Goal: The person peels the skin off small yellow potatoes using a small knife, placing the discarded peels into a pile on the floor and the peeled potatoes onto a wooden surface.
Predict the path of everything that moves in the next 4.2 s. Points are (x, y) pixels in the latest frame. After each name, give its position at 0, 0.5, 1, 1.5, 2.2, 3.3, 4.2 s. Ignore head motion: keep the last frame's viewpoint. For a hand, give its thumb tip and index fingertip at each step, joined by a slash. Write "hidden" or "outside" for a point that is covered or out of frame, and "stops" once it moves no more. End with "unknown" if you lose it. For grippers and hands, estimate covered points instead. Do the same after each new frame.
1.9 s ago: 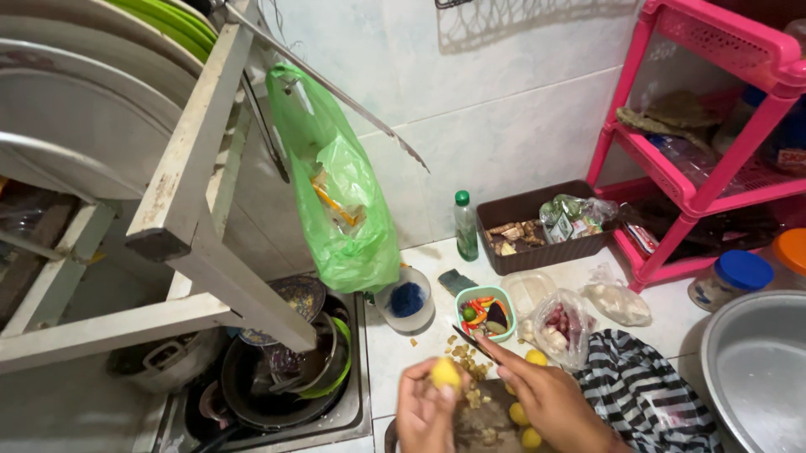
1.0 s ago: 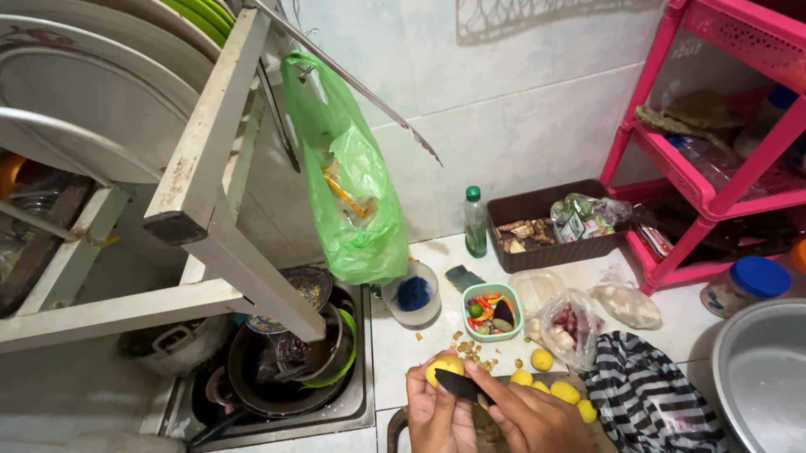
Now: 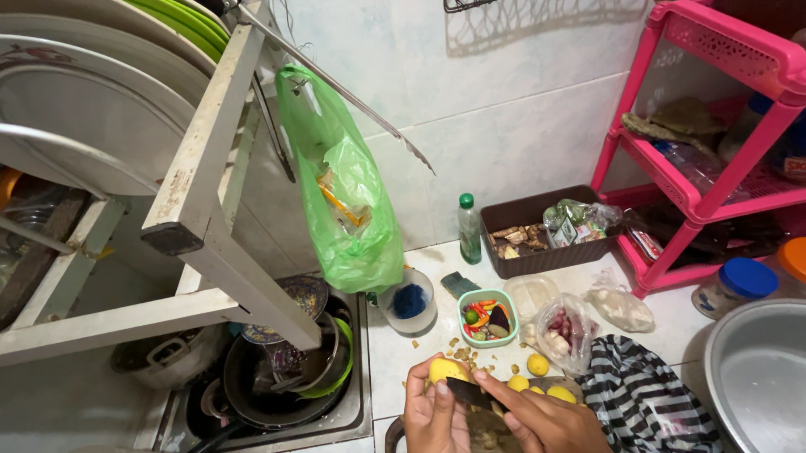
small yellow potato: (446, 371) (466, 388) (451, 375) (457, 379) (457, 376) (475, 394) (461, 387)
small dark-bladed knife: (471, 394) (468, 375) (470, 391) (480, 380) (473, 391) (472, 372) (466, 372)
left hand: (443, 381)/(437, 359) (460, 387)/(452, 368) (447, 388)/(444, 365) (456, 387)/(453, 356) (465, 394)/(446, 369) (470, 400)/(459, 376) (458, 393)/(449, 366)
right hand: (507, 416)/(485, 375) (503, 398)/(480, 355) (506, 415)/(483, 372) (516, 405)/(496, 367) (507, 414)/(484, 369) (507, 398)/(485, 357) (501, 393)/(478, 355)

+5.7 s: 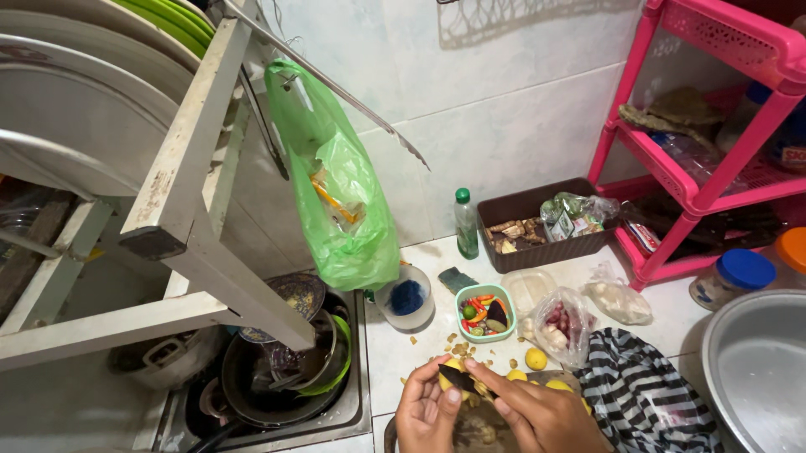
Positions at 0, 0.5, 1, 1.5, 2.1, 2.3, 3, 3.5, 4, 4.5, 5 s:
small yellow potato: (453, 375) (457, 376) (456, 376) (437, 369) (442, 371) (443, 372) (449, 367) (443, 369) (448, 373) (450, 366) (473, 384)
small dark-bladed knife: (462, 380) (465, 368) (463, 380) (463, 337) (462, 385) (463, 388) (467, 382) (460, 385) (461, 376) (466, 383) (470, 365)
left hand: (456, 388)/(444, 360) (453, 385)/(444, 359) (456, 387)/(447, 362) (436, 374)/(430, 354) (446, 381)/(434, 365) (448, 382)/(433, 367) (453, 381)/(441, 354) (452, 379)/(436, 348) (460, 383)/(445, 357) (457, 380)/(440, 353) (474, 390)/(459, 363)
right hand: (499, 406)/(476, 363) (503, 393)/(479, 355) (502, 405)/(478, 363) (503, 374)/(472, 331) (493, 410)/(474, 361) (494, 411)/(474, 363) (501, 406)/(475, 355) (497, 413)/(475, 365) (491, 401)/(471, 355) (503, 411)/(478, 361) (502, 390)/(479, 347)

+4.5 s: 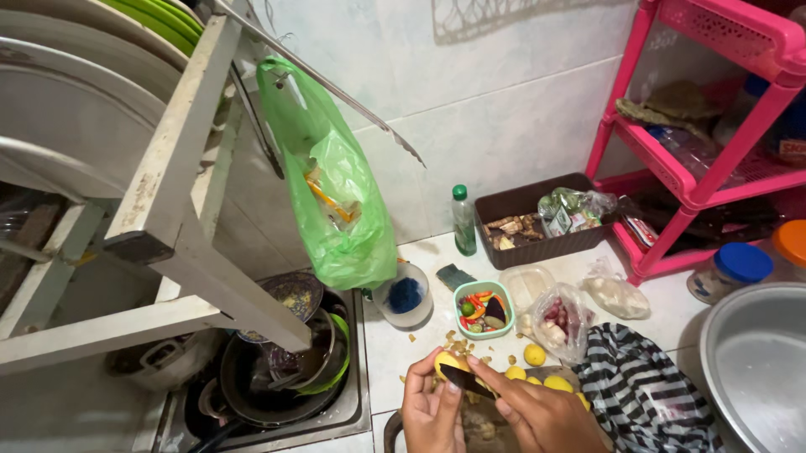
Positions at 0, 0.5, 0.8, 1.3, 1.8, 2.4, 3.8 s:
small yellow potato: (450, 365) (473, 382) (456, 367) (456, 367) (465, 383) (465, 378) (439, 370)
small dark-bladed knife: (466, 381) (470, 364) (467, 385) (469, 385) (467, 375) (475, 370) (461, 371)
left hand: (456, 379)/(440, 352) (474, 388)/(459, 361) (457, 384)/(445, 353) (459, 379)/(443, 354) (466, 385)/(450, 364) (467, 387)/(453, 360) (445, 380)/(432, 351)
right hand: (502, 409)/(478, 360) (502, 388)/(479, 346) (502, 411)/(483, 368) (504, 413)/(480, 365) (503, 399)/(481, 355) (501, 393)/(476, 358) (493, 393)/(477, 351)

